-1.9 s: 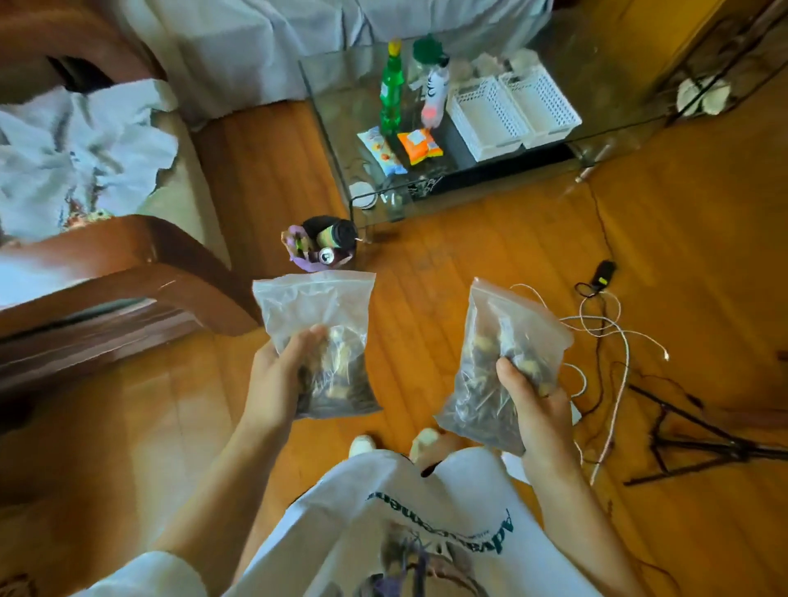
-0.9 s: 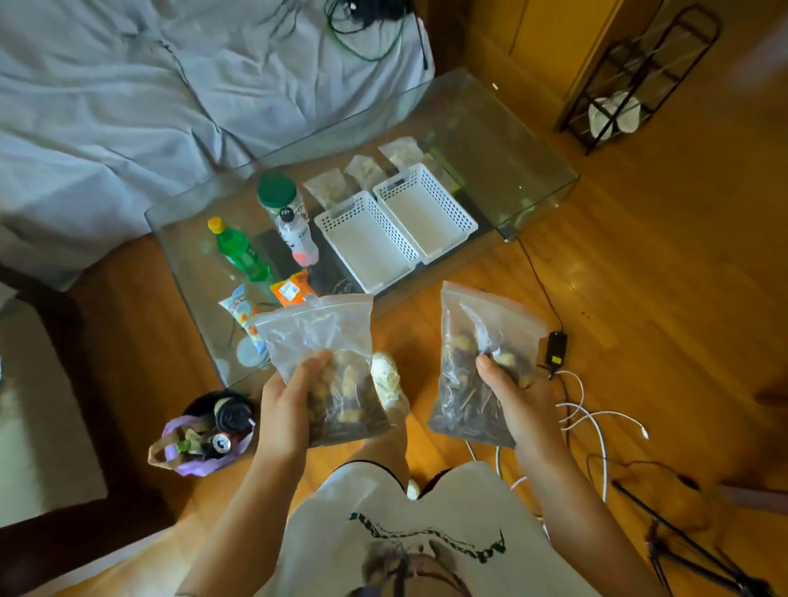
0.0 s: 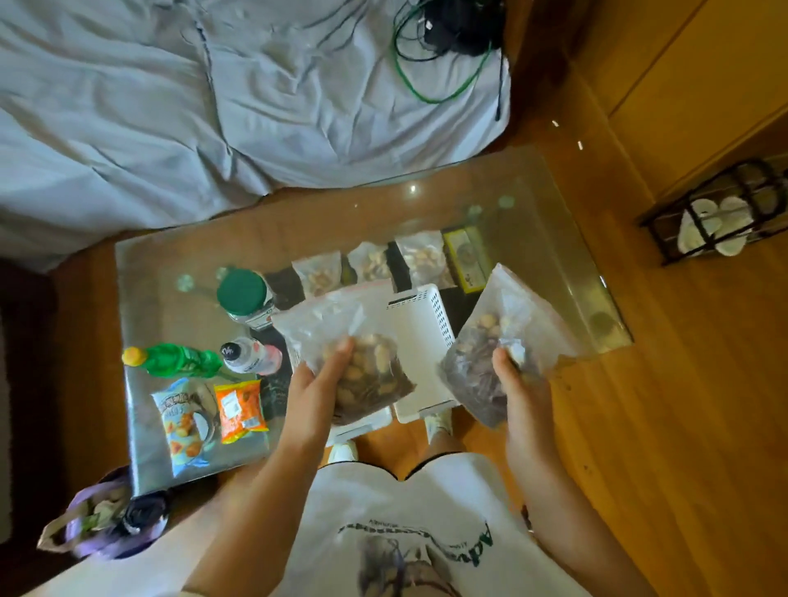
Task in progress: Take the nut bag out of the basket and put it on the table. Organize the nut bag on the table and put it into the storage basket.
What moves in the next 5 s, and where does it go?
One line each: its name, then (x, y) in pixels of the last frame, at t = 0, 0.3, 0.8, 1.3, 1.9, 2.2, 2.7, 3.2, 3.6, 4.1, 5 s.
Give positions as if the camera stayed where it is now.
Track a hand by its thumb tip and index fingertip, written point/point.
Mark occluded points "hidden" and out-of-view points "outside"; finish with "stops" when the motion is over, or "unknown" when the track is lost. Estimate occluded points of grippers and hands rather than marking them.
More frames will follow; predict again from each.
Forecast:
clear zip bag of nuts: (351, 354) (393, 322) (399, 331) (405, 310) (409, 309) (407, 321) (403, 304) (395, 300) stops
clear zip bag of nuts: (501, 347) (472, 307) (434, 325) (426, 312) (417, 354) (409, 354) (398, 336) (399, 331) stops
clear zip bag of nuts: (425, 259) (425, 259) (425, 259) (425, 259) (425, 259) (425, 259) (425, 259) (425, 259) (425, 259) (425, 259) (442, 256)
left hand: (348, 343)/(363, 348) (392, 324)/(387, 320) (400, 346)/(385, 339) (405, 318)/(405, 320) (399, 325)/(399, 318) (396, 329)/(397, 316) (389, 300)/(390, 298) (391, 306)/(380, 291) (379, 319)/(381, 316) (360, 245)/(361, 240) (358, 250)/(361, 252)
right hand: (490, 348)/(498, 335) (460, 312)/(479, 297) (441, 330)/(448, 317) (430, 322)/(440, 330) (425, 365)/(430, 364) (415, 354)/(412, 347) (414, 339)/(413, 342) (407, 315)/(404, 311) (408, 308)/(406, 307) (419, 238)/(416, 234) (449, 241)/(450, 239)

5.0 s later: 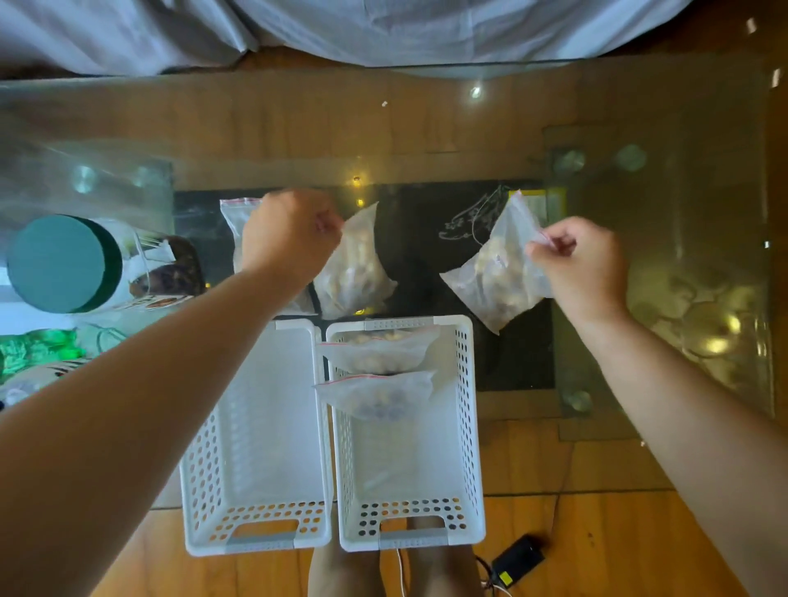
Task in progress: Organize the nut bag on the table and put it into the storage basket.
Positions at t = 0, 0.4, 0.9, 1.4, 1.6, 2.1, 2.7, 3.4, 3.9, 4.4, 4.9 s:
clear zip bag of nuts: (353, 265) (393, 256) (389, 240) (370, 258) (360, 266) (357, 329) (417, 574) (403, 509) (401, 510) (390, 503) (390, 503)
clear zip bag of nuts: (502, 265) (511, 282) (517, 277) (544, 276) (541, 289) (594, 329) (506, 572) (380, 487) (383, 469) (384, 463) (384, 454)
left hand: (331, 223)/(338, 228) (384, 259)/(390, 240) (391, 244)/(371, 219) (349, 269)/(344, 248) (340, 282)/(340, 262) (269, 352)/(296, 308) outside/(386, 585) (379, 534)/(403, 515) (351, 532)/(358, 507) (357, 511)/(334, 445) (342, 436)/(344, 433)
right hand: (529, 244)/(531, 241) (513, 275)/(523, 266) (547, 260)/(540, 260) (570, 275)/(571, 297) (547, 296)/(558, 306) (653, 348)/(633, 340) outside (387, 489)/(380, 471) (386, 465)/(398, 422) (413, 445)/(397, 442) (384, 512)/(379, 486)

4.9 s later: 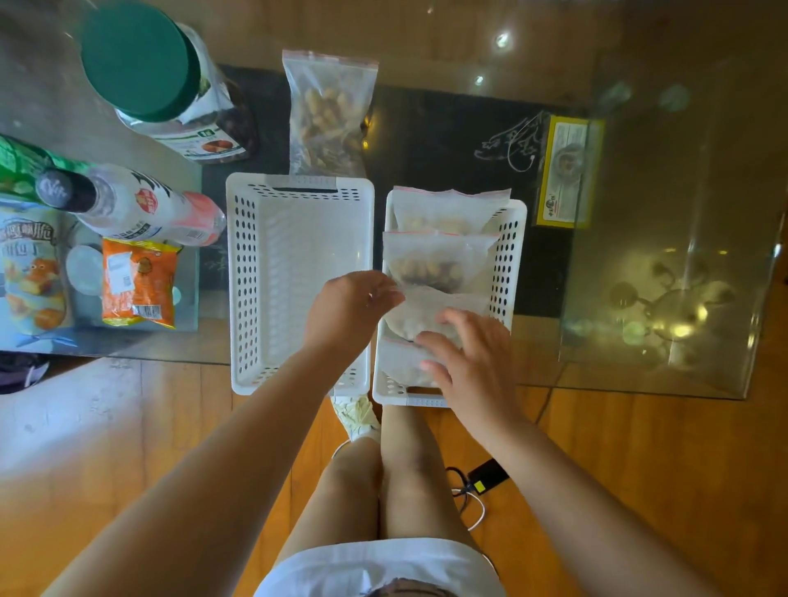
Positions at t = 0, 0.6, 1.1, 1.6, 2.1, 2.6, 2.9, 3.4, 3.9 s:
clear zip bag of nuts: (431, 313) (432, 312) (432, 312) (432, 312) (432, 312) (393, 305) (389, 283) (375, 281) (372, 280)
clear zip bag of nuts: (329, 115) (329, 115) (326, 127) (322, 121) (578, 164) (570, 319) (541, 339) (567, 314) (582, 330)
left hand: (396, 289)/(395, 292) (243, 238)/(236, 209) (240, 254)/(235, 233) (266, 260)/(217, 218) (385, 271)/(383, 204) (493, 339)/(506, 310) (476, 337)/(493, 309) (464, 323)/(465, 293) (459, 320)/(463, 294)
right hand: (425, 363)/(425, 339) (366, 189)/(360, 184) (326, 85)/(328, 47) (326, 88)/(333, 92) (597, 172)/(598, 180) (602, 318)/(601, 312) (563, 335)/(575, 321) (556, 330)/(557, 355) (614, 333)/(597, 340)

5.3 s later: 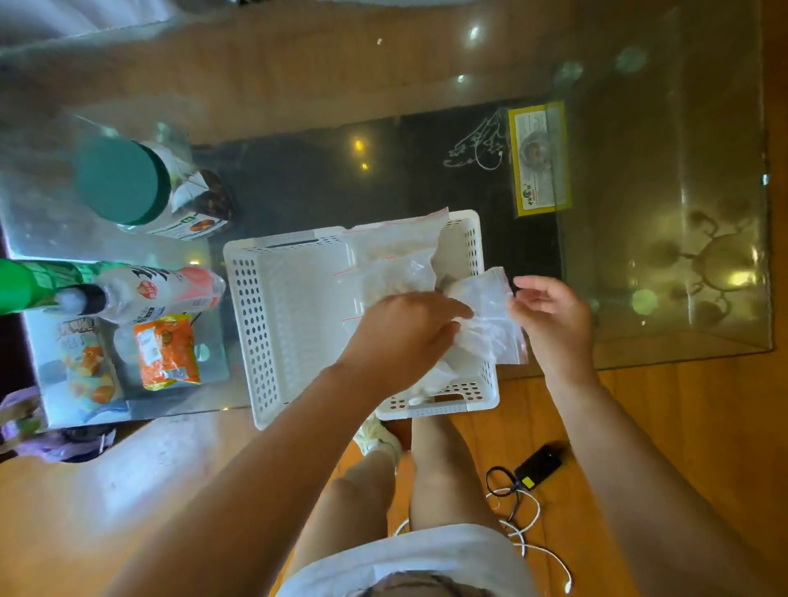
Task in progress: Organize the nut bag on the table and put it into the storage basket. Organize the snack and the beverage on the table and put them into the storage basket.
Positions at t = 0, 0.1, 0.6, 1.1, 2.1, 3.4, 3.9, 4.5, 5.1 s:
clear zip bag of nuts: (359, 320) (419, 331) (410, 330) stops
light blue snack packet: (86, 362) (86, 362) (86, 362) (86, 359) (184, 419) (255, 321) (255, 320) (192, 347) (192, 347)
orange snack packet: (166, 351) (166, 351) (166, 351) (155, 351) (275, 363) (306, 331) (315, 329) (255, 343) (255, 343)
green soda bottle with yellow cap: (39, 283) (39, 283) (39, 283) (39, 283) (39, 283) (39, 283) (39, 283) (39, 283) outside
left hand: (456, 318)/(471, 305) (409, 319)/(433, 306) (96, 411)/(90, 391) (89, 387)/(69, 377) (203, 475)/(189, 435) (287, 381)/(280, 328) (290, 398)/(284, 332) (113, 369)/(132, 341) outside
right hand: (507, 297)/(512, 281) (501, 286)/(501, 264) (166, 326)/(141, 308) (143, 363)/(185, 341) (271, 379)/(310, 350) (316, 362)/(319, 312) (325, 365)/(327, 310) (231, 306)/(252, 269) (107, 226)/(94, 138)

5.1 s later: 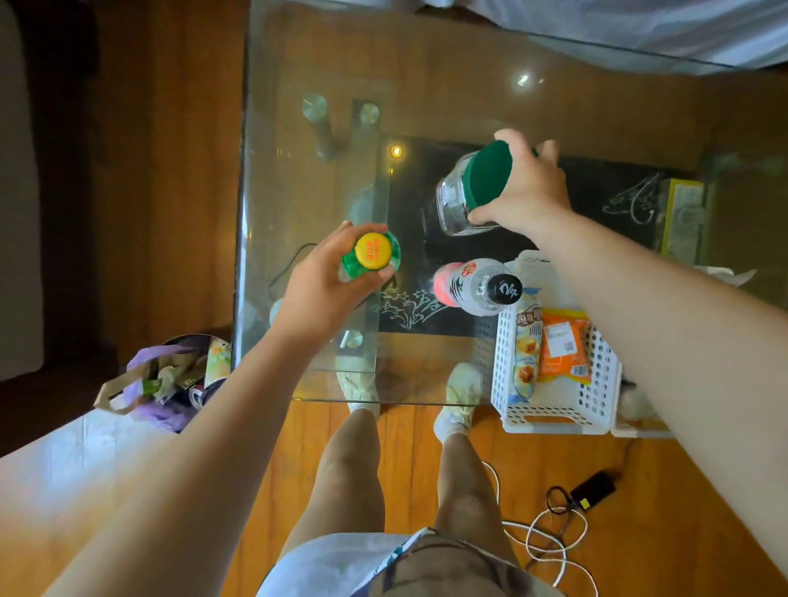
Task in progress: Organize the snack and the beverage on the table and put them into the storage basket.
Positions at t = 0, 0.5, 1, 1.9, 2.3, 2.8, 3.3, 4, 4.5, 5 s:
green soda bottle with yellow cap: (372, 255) (367, 261) (380, 269) (434, 284) (444, 289) (458, 292) (452, 291) (460, 297) (463, 304) (460, 303)
white and pink bottle with black cap: (478, 287) (478, 287) (478, 287) (478, 287) (489, 286) (506, 292) (503, 290) (507, 292) (508, 298) (510, 298)
clear jar with green lid: (483, 187) (534, 205) (502, 420) (505, 385) (505, 385) (505, 385) (488, 375) stops
left hand: (390, 272)/(386, 228) (379, 276)/(375, 239) (386, 279)/(384, 246) (454, 295)/(444, 264) (466, 298)/(457, 268) (481, 317)/(449, 264) (465, 377)/(434, 298) (470, 319)/(463, 270) (474, 322)/(465, 273) (472, 382)/(445, 324)
right hand: (470, 214)/(495, 132) (533, 293)/(638, 132) (498, 485)/(532, 367) (465, 337)/(524, 276) (503, 300)/(498, 262) (515, 312)/(538, 260) (481, 362)/(497, 336) (502, 307)/(511, 269) (502, 313)/(510, 273) (508, 321)/(533, 266)

